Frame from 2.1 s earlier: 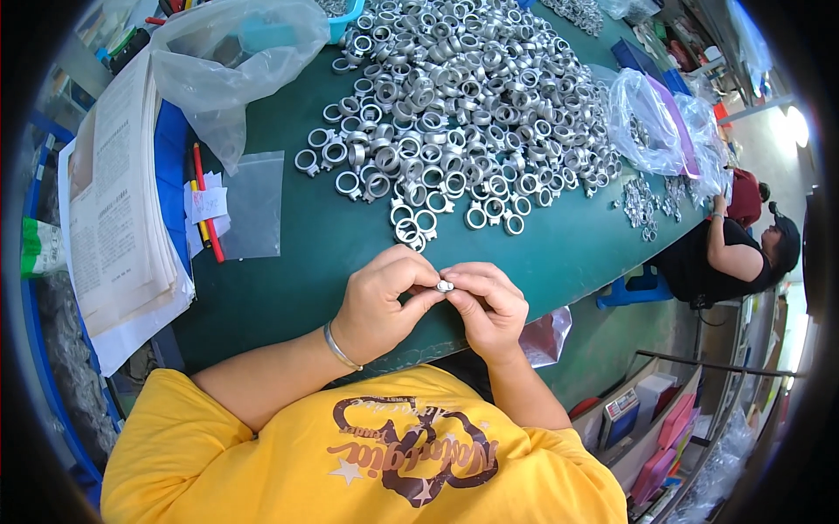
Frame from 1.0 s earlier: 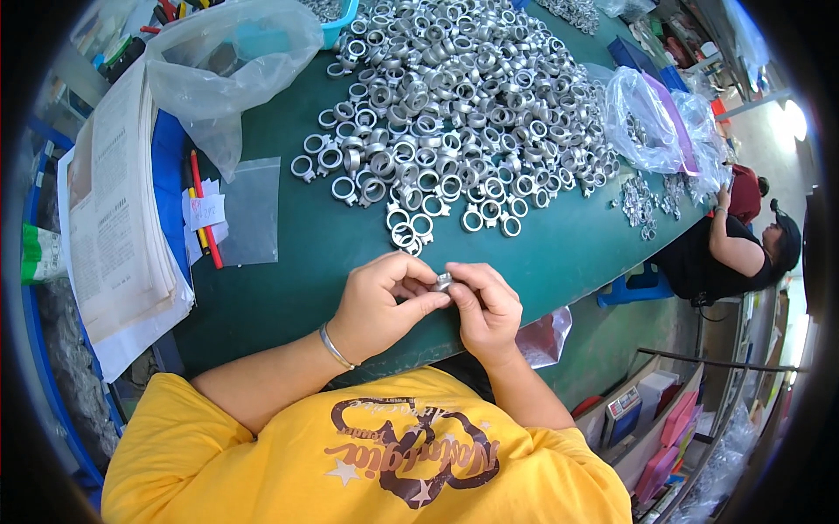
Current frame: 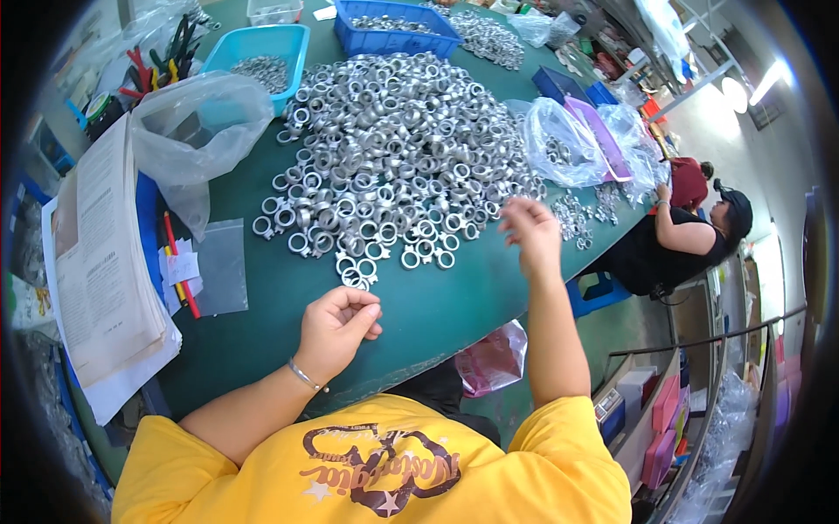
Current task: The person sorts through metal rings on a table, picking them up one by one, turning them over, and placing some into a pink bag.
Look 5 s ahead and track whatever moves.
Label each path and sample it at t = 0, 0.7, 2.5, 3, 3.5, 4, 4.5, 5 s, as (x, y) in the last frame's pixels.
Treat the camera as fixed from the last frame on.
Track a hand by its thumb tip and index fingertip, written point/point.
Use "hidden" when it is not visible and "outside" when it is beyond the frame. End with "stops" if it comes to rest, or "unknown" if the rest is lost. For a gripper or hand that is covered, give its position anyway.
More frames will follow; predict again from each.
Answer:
silver metal ring: (446, 259) (402, 313) hidden hidden hidden hidden hidden hidden
silver metal ring: (425, 246) (425, 246) (412, 256) (384, 301) (386, 297) (382, 298) (488, 210) hidden
silver metal ring: (410, 259) (410, 259) (410, 259) (410, 259) (410, 259) (410, 259) (410, 259) (384, 272)
left hand: (375, 307)/(376, 303) (393, 328)/(394, 317) (384, 315)/(386, 310) (379, 315)/(379, 303) (377, 317)/(379, 308) (373, 315)/(378, 307) (362, 303)/(366, 299) (363, 299)/(365, 291)
right hand: (509, 208)/(506, 203) (408, 308)/(403, 304) (428, 256)/(430, 250) (397, 296)/(395, 287) (388, 313)/(396, 280) (385, 313)/(396, 281) (487, 218)/(493, 204) (408, 267)/(412, 262)

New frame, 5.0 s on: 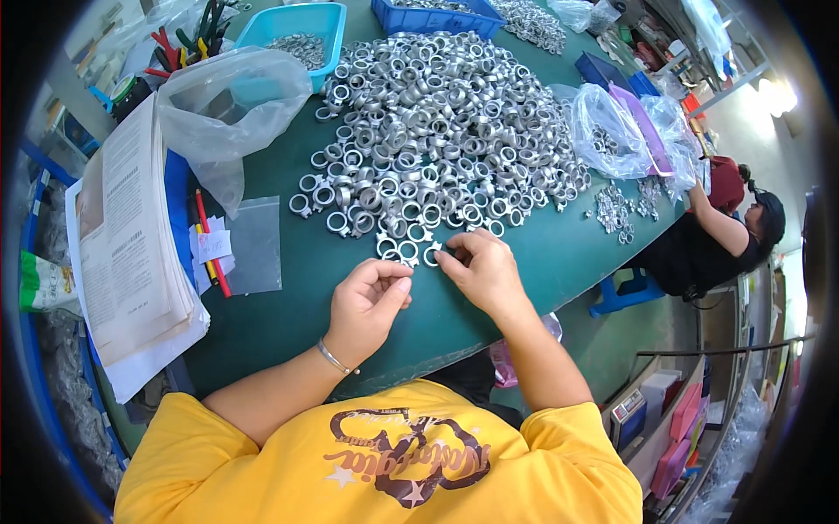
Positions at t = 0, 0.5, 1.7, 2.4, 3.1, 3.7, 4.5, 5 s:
silver metal ring: (433, 257) (430, 290) (435, 289) (371, 288) (369, 287) (368, 286) (408, 351) (372, 301)
silver metal ring: (408, 250) (408, 250) (408, 250) (407, 250) (431, 283) (446, 286) (407, 336) hidden
left hand: (406, 282)/(408, 275) (421, 294)/(426, 289) (424, 298)/(425, 295) (381, 257)/(388, 259) (415, 283)/(424, 280) (408, 280)/(412, 274) (413, 291)/(420, 308) (391, 289)/(384, 281)
right hand: (452, 251)/(456, 246) (438, 286)/(435, 280) (451, 306)/(462, 265) (425, 262)/(420, 250) (444, 285)/(450, 272) (450, 283)/(443, 274) (426, 303)/(434, 309) (399, 265)/(397, 249)

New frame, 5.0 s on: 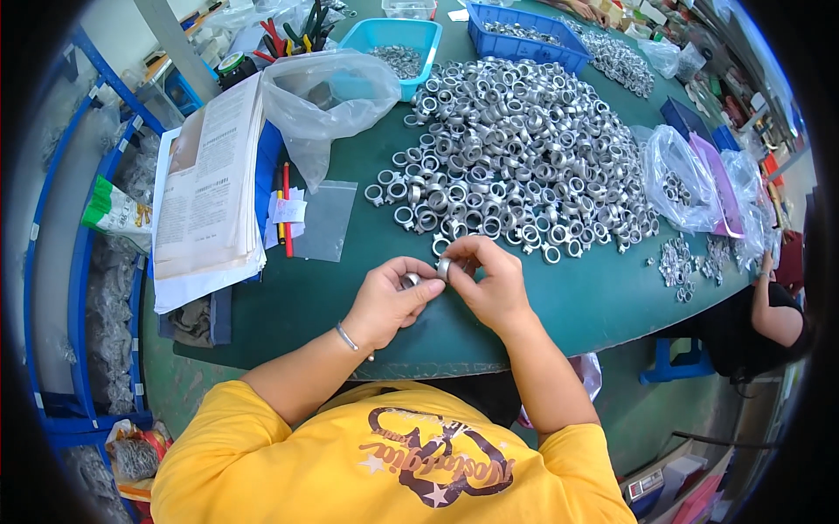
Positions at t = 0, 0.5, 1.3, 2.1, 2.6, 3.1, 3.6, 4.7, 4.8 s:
silver metal ring: (409, 282) (404, 285) (396, 290) (393, 295) (389, 297) (404, 294) (406, 303) hidden hidden
silver metal ring: (443, 269) (435, 278) (437, 276) (427, 270) (419, 270) (410, 291) (415, 300) hidden hidden
silver metal ring: (445, 259) (445, 259) (445, 259) (452, 274) (457, 269) (439, 279) (445, 290) hidden hidden
silver metal ring: (442, 246) (442, 246) (442, 246) (442, 246) (442, 246) (442, 246) (442, 246) (442, 275) (443, 280)
left hand: (436, 286)/(432, 277) (434, 298)/(430, 290) (424, 282)/(428, 266) (406, 259)/(419, 253) (396, 250)/(418, 254) (440, 297)/(436, 287) (439, 300)/(433, 290) (434, 283)/(440, 283) (435, 287)/(443, 286)
right hand: (449, 265)/(450, 250) (441, 299)/(446, 261) (441, 294)/(449, 272) (460, 267)/(463, 262) (461, 263)/(453, 257) (452, 274)/(447, 264) (454, 290)/(446, 268) (453, 285)/(455, 280) (453, 292)/(455, 286)

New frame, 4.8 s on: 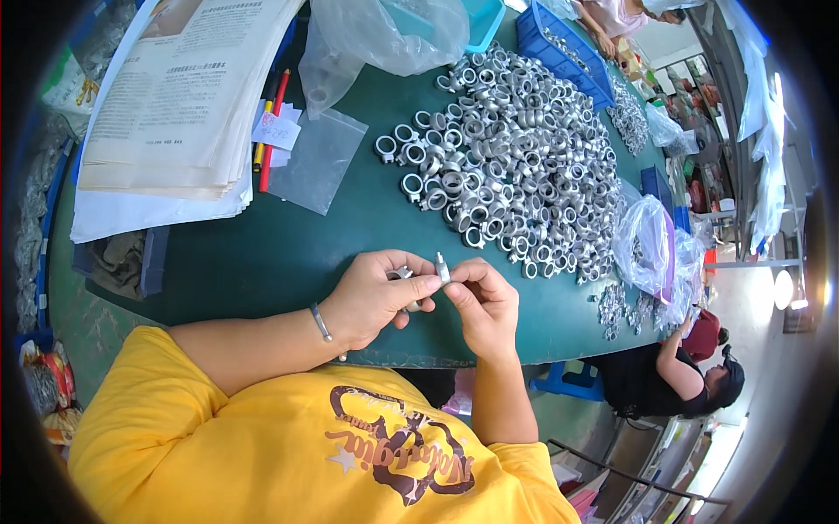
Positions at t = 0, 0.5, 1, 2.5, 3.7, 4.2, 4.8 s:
silver metal ring: (442, 271) (445, 279) (449, 291) (421, 293) (408, 270) (420, 298) hidden
silver metal ring: hidden hidden hidden (458, 230) (461, 277) (459, 281) (419, 285)
left hand: (436, 278)/(439, 277) (439, 288)/(441, 288) (444, 305)/(442, 300) (432, 267)/(430, 270) (434, 280)/(430, 275) (436, 268)/(442, 283) (430, 252)/(434, 261)
right hand: (446, 285)/(451, 281) (446, 296)/(452, 290) (468, 292)/(450, 273) (455, 245)/(463, 242) (469, 293)/(476, 264) (451, 296)/(469, 270) (465, 253)/(472, 249)

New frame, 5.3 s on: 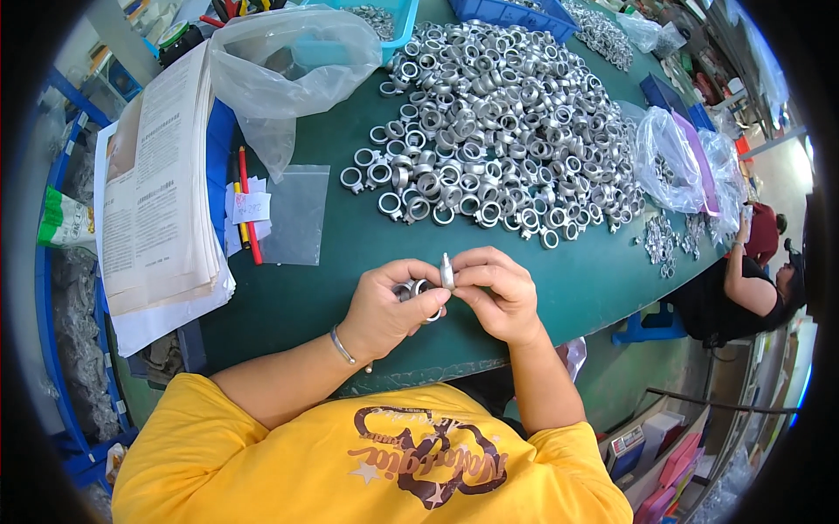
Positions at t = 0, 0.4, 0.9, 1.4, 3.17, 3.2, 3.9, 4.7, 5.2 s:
left hand: (442, 294)/(444, 286) (446, 304)/(446, 293) (440, 298)/(439, 289) (430, 276)/(437, 268) (432, 290)/(434, 287) (433, 290)/(435, 287) (442, 283)/(444, 278) (442, 285)/(447, 284) (449, 296)/(450, 287)
right hand: (459, 285)/(457, 275) (454, 298)/(453, 269) (455, 291)/(455, 265) (461, 287)/(474, 273) (555, 248)/(555, 237) (549, 243)/(549, 232) (453, 287)/(454, 283) (451, 295)/(450, 265) (467, 279)/(465, 250)

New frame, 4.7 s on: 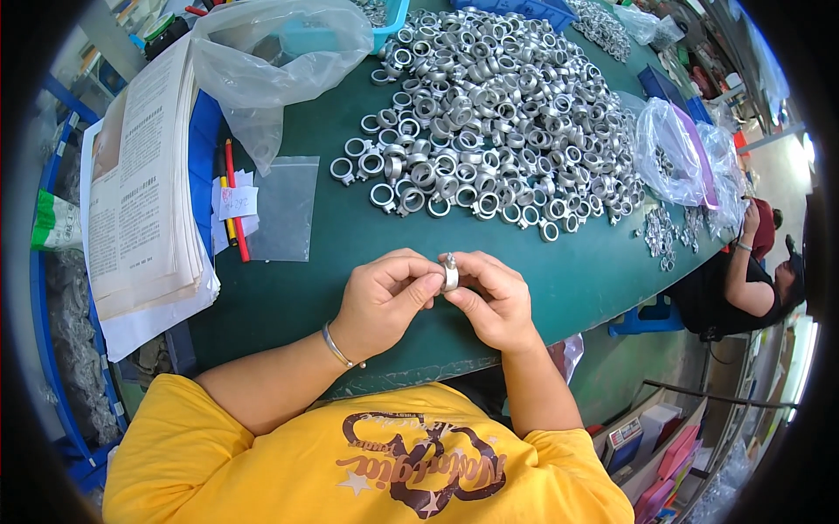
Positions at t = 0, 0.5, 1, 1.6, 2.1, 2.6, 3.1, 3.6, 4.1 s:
silver metal ring: hidden hidden hidden hidden (469, 241) (448, 262) (457, 272) (455, 269) (432, 273)
left hand: (438, 281)/(443, 280) (445, 292)/(447, 283) (426, 281)/(426, 271) (428, 277)/(426, 269) (434, 271)/(441, 262) (440, 283)/(438, 274) (447, 289)/(446, 278) (442, 284)/(435, 269) (412, 244)/(437, 245)
right hand: (448, 291)/(447, 259) (464, 274)/(462, 243) (465, 287)/(472, 263) (581, 169)/(581, 165) (468, 261)/(476, 247) (460, 263)/(460, 255) (462, 285)/(457, 251) (464, 279)/(457, 247) (452, 276)/(459, 261)

